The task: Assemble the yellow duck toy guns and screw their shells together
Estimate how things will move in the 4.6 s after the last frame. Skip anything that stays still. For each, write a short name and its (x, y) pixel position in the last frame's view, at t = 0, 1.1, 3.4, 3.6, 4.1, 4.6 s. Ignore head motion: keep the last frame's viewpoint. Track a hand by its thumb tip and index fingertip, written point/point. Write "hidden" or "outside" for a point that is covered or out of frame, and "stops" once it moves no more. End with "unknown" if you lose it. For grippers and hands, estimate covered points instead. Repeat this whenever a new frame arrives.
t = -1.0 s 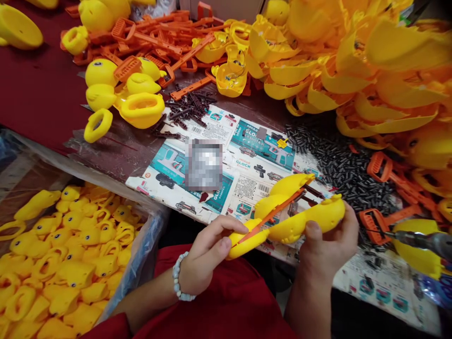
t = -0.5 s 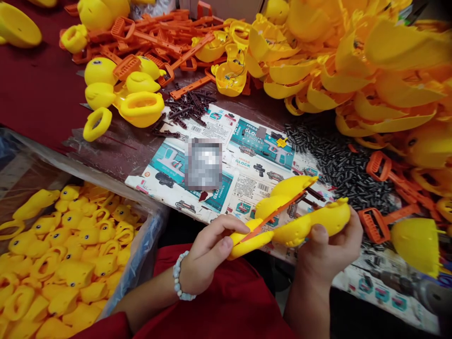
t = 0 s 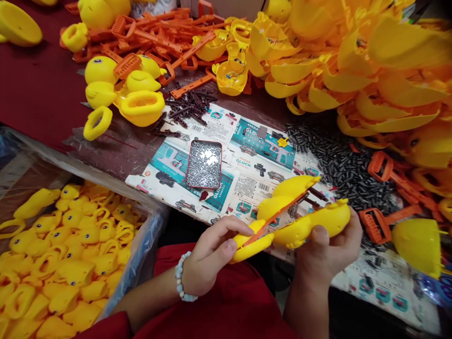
yellow duck toy gun: (293, 217) (296, 218) (242, 274) (269, 296) (281, 302) (280, 304)
left hand: (235, 242)/(252, 237) (237, 245)/(254, 243) (242, 229)/(242, 226) (261, 252)/(261, 236) (288, 275)/(265, 260) (276, 249)/(285, 249)
right hand: (313, 223)/(347, 208) (318, 228)/(357, 213) (287, 204)/(272, 193) (273, 200)/(257, 200) (279, 228)/(274, 205) (265, 190)/(262, 216)

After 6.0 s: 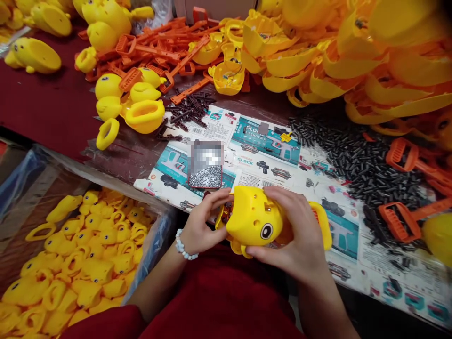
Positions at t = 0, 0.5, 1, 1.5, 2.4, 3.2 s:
yellow duck toy gun: (268, 220) (262, 222) (259, 229) (257, 223) (261, 223) (267, 230)
left hand: (234, 228)/(230, 193) (230, 227)/(231, 201) (228, 225)/(230, 203) (229, 230)/(233, 206) (226, 241)/(227, 191) (245, 261)/(226, 187)
right hand: (244, 243)/(264, 194) (246, 251)/(269, 200) (252, 258)/(276, 207) (239, 247)/(257, 208) (232, 247)/(245, 211) (263, 220)/(259, 210)

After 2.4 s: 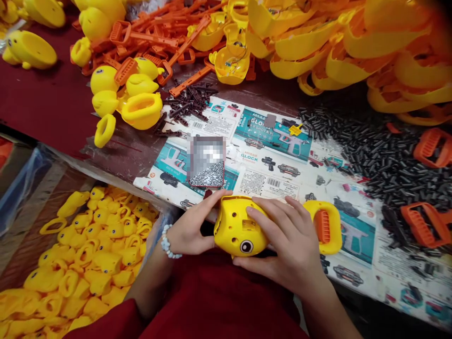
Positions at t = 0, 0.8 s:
yellow duck toy gun: (265, 227) (271, 237)
left hand: (227, 244)/(227, 192) (245, 272)/(227, 188)
right hand: (234, 251)/(247, 213) (267, 225)/(262, 213)

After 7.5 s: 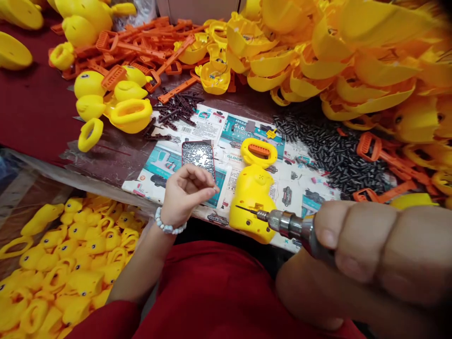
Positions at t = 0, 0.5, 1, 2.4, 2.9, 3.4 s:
gray electric screwdriver: hidden hidden (436, 233) hidden hidden (422, 157)
left hand: (216, 191)/(202, 183) (234, 215)/(221, 208) (268, 254)/(271, 211) (209, 168)/(209, 171) (259, 220)/(261, 224) (287, 257)/(283, 226)

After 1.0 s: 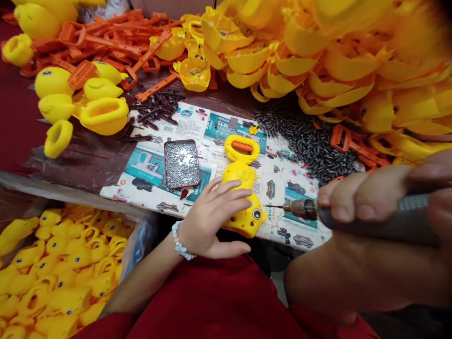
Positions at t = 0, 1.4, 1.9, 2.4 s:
gray electric screwdriver: (385, 215) hidden hidden (376, 145)
left hand: (250, 249)/(251, 206) (192, 168)/(193, 171) (241, 216)/(243, 220) (269, 249)/(265, 219)

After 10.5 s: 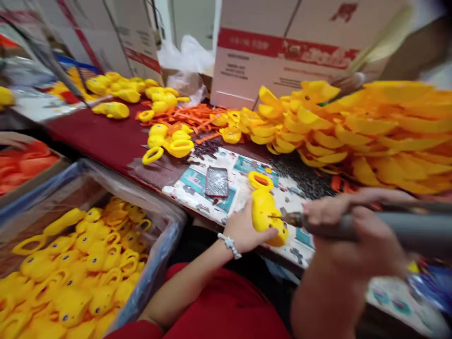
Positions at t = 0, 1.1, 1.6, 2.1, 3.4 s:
yellow duck toy gun: (265, 209) (272, 197) (266, 189) (282, 199) (282, 199)
gray electric screwdriver: (374, 229) (340, 197) (323, 192) (338, 181) hidden
left hand: (280, 234)/(257, 201) (280, 238)/(263, 204) (271, 241)/(253, 210) (223, 187)/(223, 190) (259, 203)/(261, 199)
right hand: (356, 207)/(353, 200) (312, 193)/(317, 191) (313, 196)/(309, 189) (327, 181)/(325, 173) unknown

